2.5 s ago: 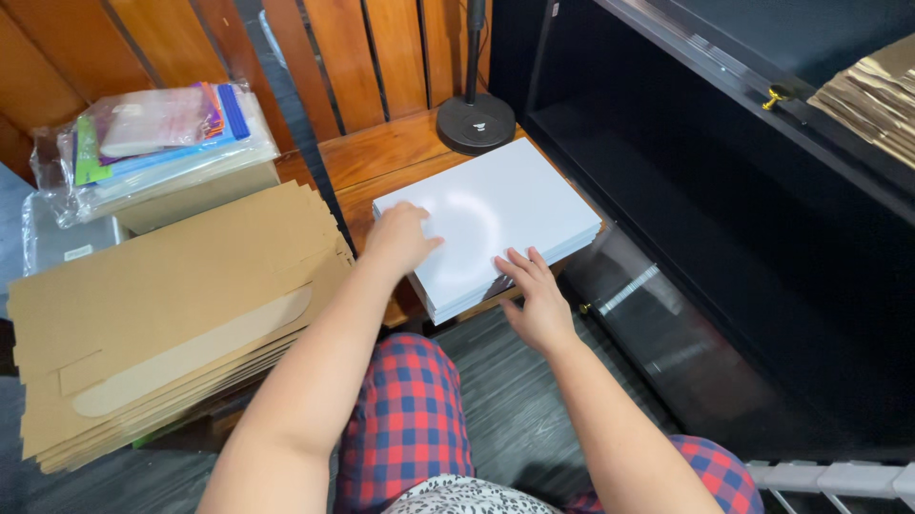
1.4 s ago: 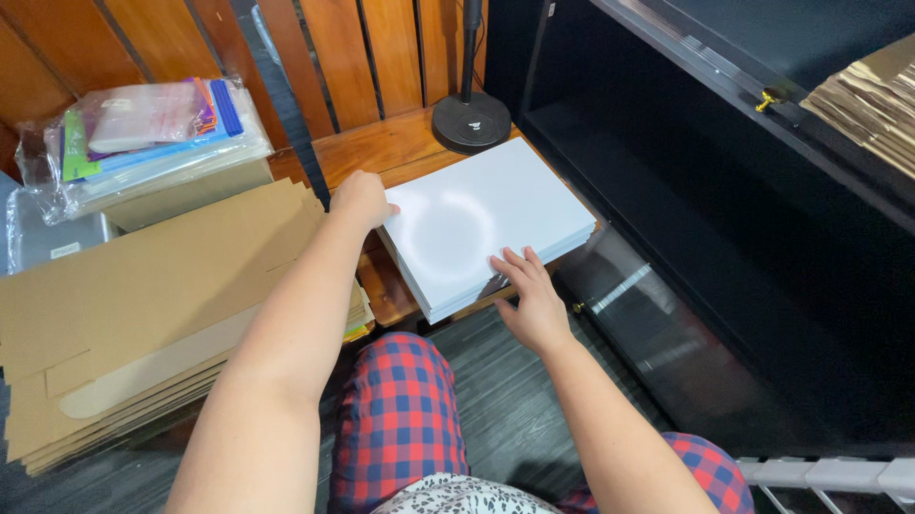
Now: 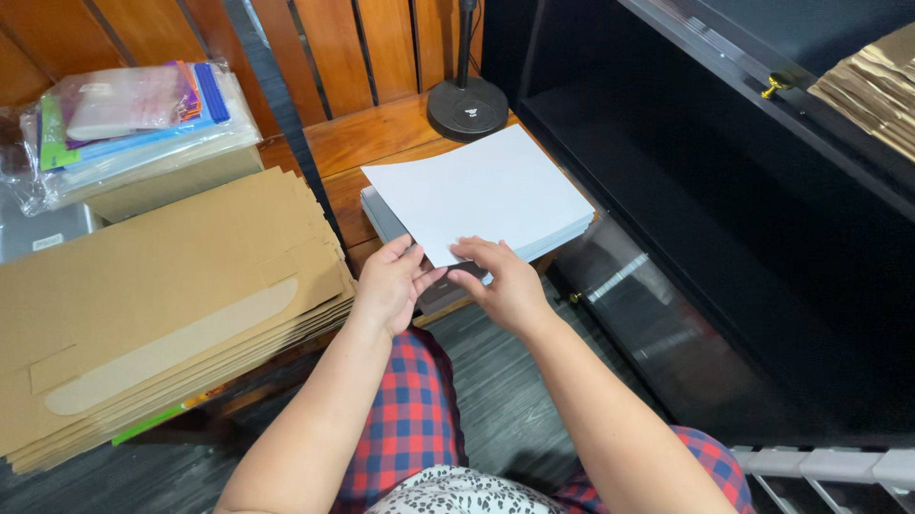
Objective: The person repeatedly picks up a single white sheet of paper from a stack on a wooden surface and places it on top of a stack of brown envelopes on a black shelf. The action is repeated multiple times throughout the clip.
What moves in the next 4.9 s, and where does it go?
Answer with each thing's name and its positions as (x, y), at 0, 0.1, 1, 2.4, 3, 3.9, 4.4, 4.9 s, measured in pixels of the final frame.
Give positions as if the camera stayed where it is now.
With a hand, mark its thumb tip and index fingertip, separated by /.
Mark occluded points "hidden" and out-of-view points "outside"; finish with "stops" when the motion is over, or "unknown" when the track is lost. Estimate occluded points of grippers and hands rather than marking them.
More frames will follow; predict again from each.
white sheet of paper: (483, 193) (481, 191) (479, 192) (478, 196) (478, 197) (479, 199) (500, 216) (520, 216)
left hand: (424, 243)/(421, 231) (426, 242)/(425, 228) (433, 246)/(428, 230) (436, 262)/(431, 265) (427, 260)/(429, 266) (444, 273)/(438, 281) (423, 257)/(411, 257) (428, 270)/(399, 258)
right hand: (450, 277)/(452, 252) (451, 267)/(450, 248) (438, 260)/(448, 256) (464, 266)/(471, 253) (540, 214)/(538, 207) (443, 272)/(448, 262) (514, 304)/(511, 285) (576, 294)/(590, 277)

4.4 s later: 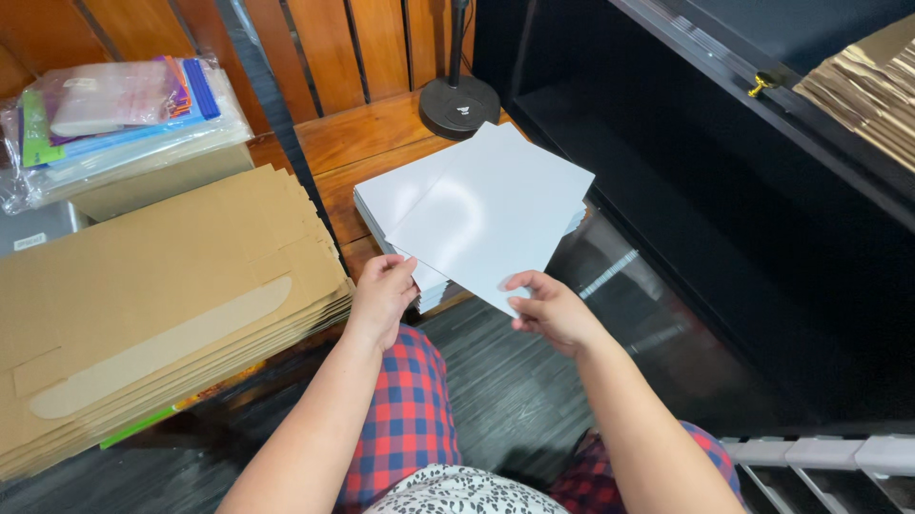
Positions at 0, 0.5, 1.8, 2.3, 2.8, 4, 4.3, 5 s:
white sheet of paper: (493, 214) (513, 213) (513, 201) (516, 197) (531, 158) outside outside outside
left hand: (417, 255)/(405, 255) (422, 267)/(393, 256) (438, 248)/(420, 232) (458, 246)/(439, 227) (459, 207)/(442, 167) (909, 31)/outside outside outside
right hand: (508, 300)/(504, 282) (568, 291)/(581, 274) (569, 276)/(578, 258) (565, 272)/(567, 262) (595, 241)/(598, 221) outside outside outside

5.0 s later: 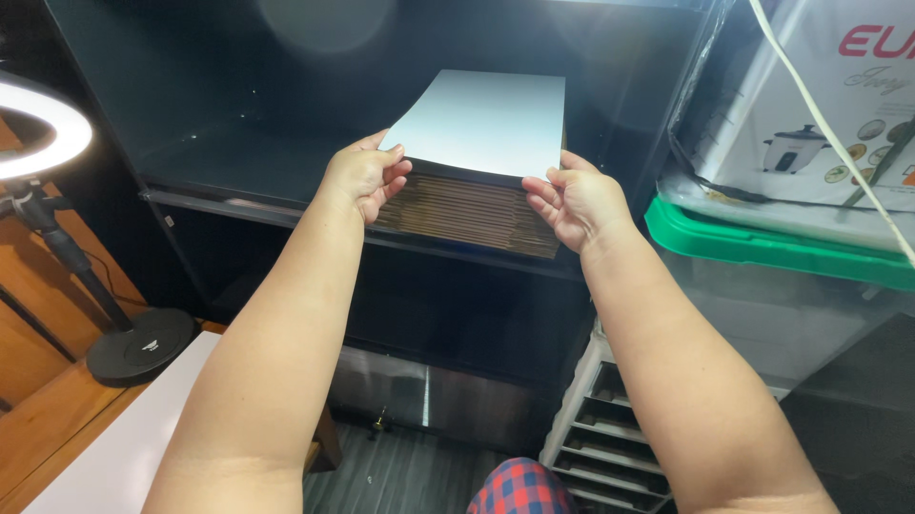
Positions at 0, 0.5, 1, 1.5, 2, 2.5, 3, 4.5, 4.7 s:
white sheet of paper: (486, 121) (485, 130) (483, 140) stops
left hand: (400, 148)/(388, 134) (399, 151)/(387, 142) (402, 155)/(390, 148) (397, 170)/(384, 160) (397, 165)/(387, 156) (398, 162)/(389, 156) (402, 162)/(392, 159) (393, 168)/(389, 157) (390, 174)/(385, 159)
right hand: (551, 171)/(559, 154) (550, 169)/(560, 156) (548, 169)/(562, 160) (541, 190)/(552, 176) (542, 180)/(548, 175) (543, 178)/(546, 175) (542, 179)/(544, 177) (544, 189)/(549, 181) (545, 190)/(556, 178)

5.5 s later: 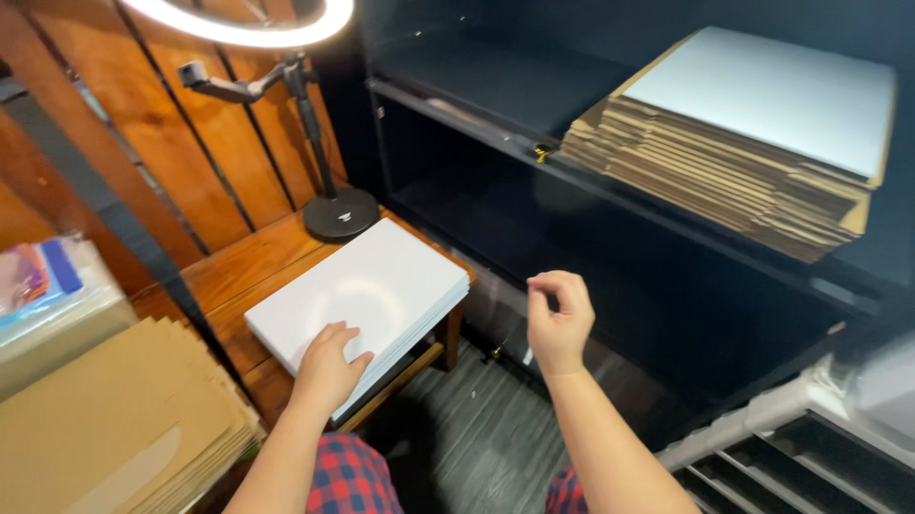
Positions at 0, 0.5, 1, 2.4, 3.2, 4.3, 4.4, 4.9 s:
white sheet of paper: (360, 304) (360, 304) (360, 304) (356, 302) (343, 302) (327, 300) (329, 299) (320, 304)
left hand: (371, 354)/(356, 331) (371, 369)/(351, 337) (368, 363)/(349, 336) (256, 314)/(249, 308) (268, 308)/(258, 321) (306, 351)/(308, 356) (313, 353)/(318, 360) (278, 341)/(260, 351)
right hand: (537, 284)/(530, 283) (409, 354)/(400, 329) (395, 368)/(382, 331) (394, 373)/(384, 334) (393, 374)/(383, 334) (334, 362)/(328, 376) (329, 360)/(332, 377) (332, 373)/(340, 386)

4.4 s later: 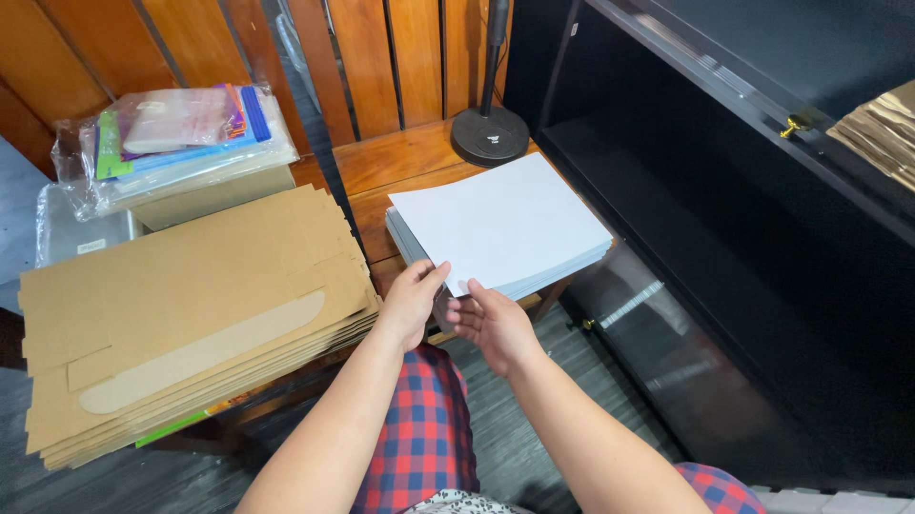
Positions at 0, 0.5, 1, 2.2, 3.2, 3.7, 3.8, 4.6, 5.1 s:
white sheet of paper: (500, 221) (500, 226) (502, 231) (542, 237) (556, 215) (636, 118) (666, 100) outside outside
left hand: (444, 266)/(445, 274) (435, 246)/(407, 249) (425, 250)/(401, 254) (470, 284)/(461, 272) (489, 259)/(477, 222) (534, 213)/(516, 133) (559, 199)/(539, 116) outside outside
right hand: (468, 280)/(464, 296) (462, 291)/(466, 306) (476, 305)/(480, 321) (608, 302)/(606, 312) (618, 287)/(623, 269) (720, 230)/(727, 197) (754, 218)/(764, 181) outside outside

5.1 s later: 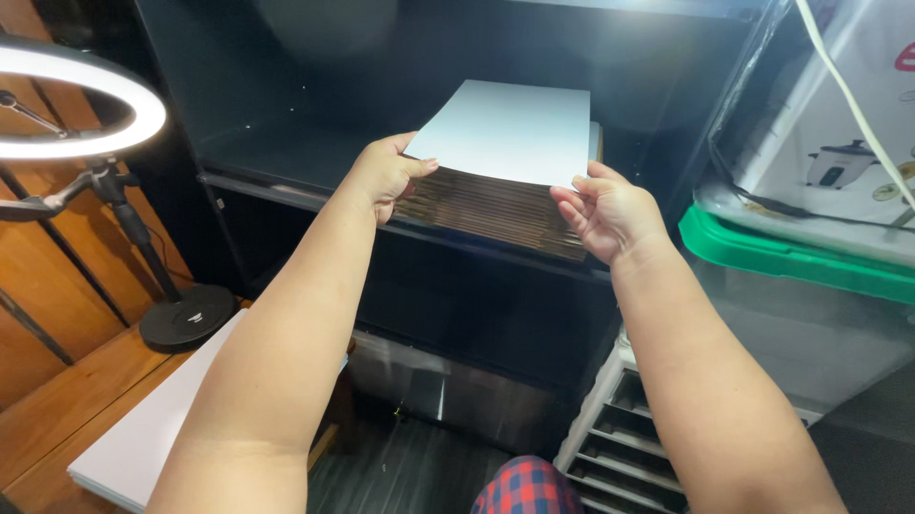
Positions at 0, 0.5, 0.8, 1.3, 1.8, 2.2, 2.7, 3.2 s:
white sheet of paper: (512, 130) (526, 128) (525, 141) (524, 145) stops
left hand: (446, 165)/(428, 134) (452, 157)/(438, 131) (453, 162)/(441, 141) (445, 169)/(430, 157) (447, 166)/(432, 158) (447, 167)/(432, 158) (447, 164)/(431, 157) (431, 200)/(416, 167)
right hand: (575, 182)/(588, 166) (589, 171)/(596, 160) (587, 171)/(598, 163) (569, 189)/(589, 181) (571, 191)/(594, 187) (575, 192)/(595, 187) (579, 191)/(595, 188) (563, 219)/(591, 190)

